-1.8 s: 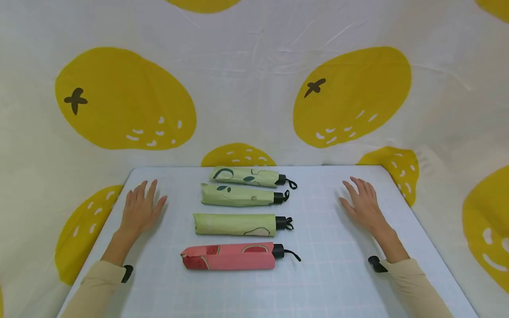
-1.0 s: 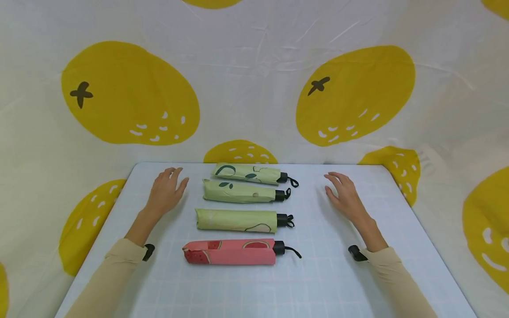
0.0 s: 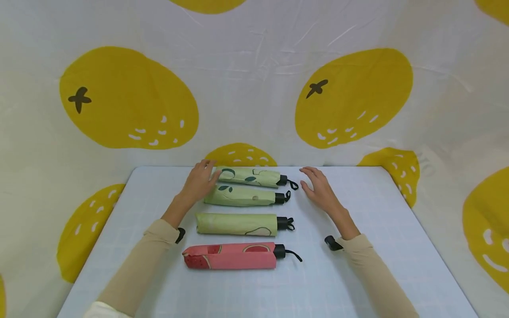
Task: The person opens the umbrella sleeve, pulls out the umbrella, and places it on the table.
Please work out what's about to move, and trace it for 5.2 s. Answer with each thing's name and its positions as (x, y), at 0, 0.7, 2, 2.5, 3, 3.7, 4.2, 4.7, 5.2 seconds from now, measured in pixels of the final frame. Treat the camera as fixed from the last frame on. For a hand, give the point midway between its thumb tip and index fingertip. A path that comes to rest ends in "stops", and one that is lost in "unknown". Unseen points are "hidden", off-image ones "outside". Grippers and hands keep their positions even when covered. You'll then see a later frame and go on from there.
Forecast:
left hand: (216, 168) (238, 169) (249, 175) stops
right hand: (301, 176) (286, 176) (279, 179) (279, 178) (277, 171) (279, 171) (282, 175) (289, 176) (284, 176)

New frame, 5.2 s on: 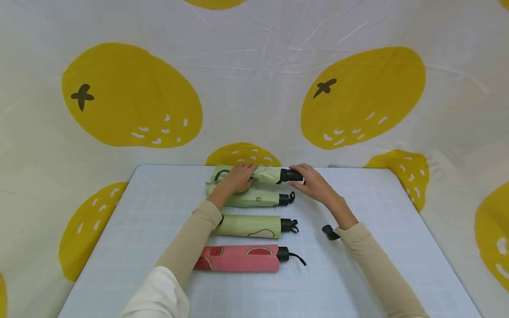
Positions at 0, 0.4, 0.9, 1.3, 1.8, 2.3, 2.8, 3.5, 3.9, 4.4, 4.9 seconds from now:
black folding umbrella with yellow tip: (289, 176) (288, 174) (289, 176) (286, 177) (289, 177) (291, 177) (291, 177) (297, 177) (299, 177) (308, 179) (322, 180)
right hand: (289, 177) (283, 174) (286, 176) (289, 178) (287, 178) (285, 177) (289, 177) (289, 178) (299, 179) (311, 180) (326, 182)

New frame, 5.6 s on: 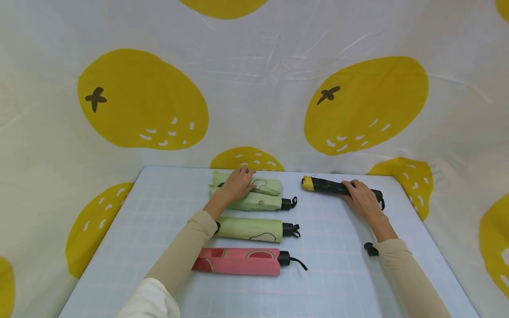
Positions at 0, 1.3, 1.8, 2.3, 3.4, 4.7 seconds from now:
left hand: (255, 180) (258, 189) (258, 197) (260, 201) stops
right hand: (343, 190) (332, 189) (319, 194) (307, 199) (283, 200) (286, 200)

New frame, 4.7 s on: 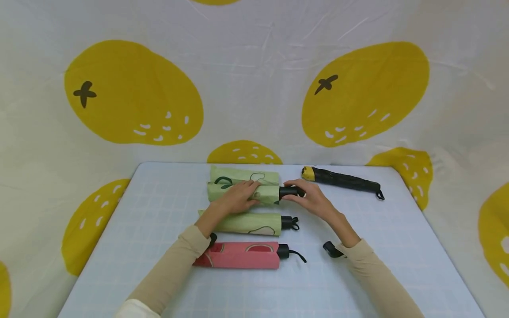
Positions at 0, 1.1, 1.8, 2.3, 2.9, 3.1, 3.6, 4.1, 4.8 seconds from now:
black folding umbrella with yellow tip: (289, 192) (291, 196) (291, 195) (291, 195) (294, 193) (295, 192) (296, 196) (298, 194) (306, 196)
right hand: (284, 194) (283, 196) (288, 198) (284, 196) (285, 195) (287, 196) (284, 196) (289, 196) (307, 197)

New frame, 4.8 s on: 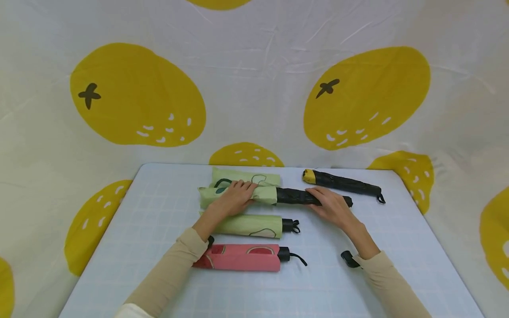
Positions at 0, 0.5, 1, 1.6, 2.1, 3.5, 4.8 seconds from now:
black folding umbrella with yellow tip: (307, 198) (323, 198) (340, 200) (345, 201) stops
left hand: (255, 195) (252, 198) (254, 198) (255, 202) (255, 217) (257, 226) (256, 223)
right hand: (308, 199) (321, 200) (339, 201) (344, 203) (340, 204) (303, 218) (283, 222)

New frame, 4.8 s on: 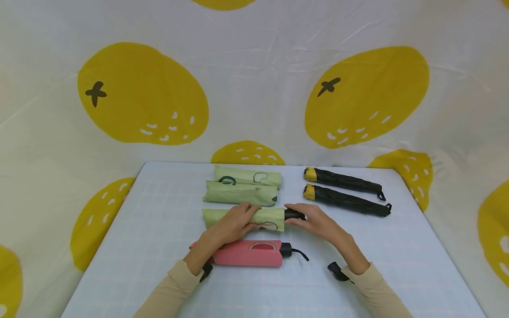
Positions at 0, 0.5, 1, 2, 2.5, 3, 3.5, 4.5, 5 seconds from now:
right hand: (285, 219) (298, 218) (297, 218) (288, 220) (293, 220) (296, 219) (289, 221) stops

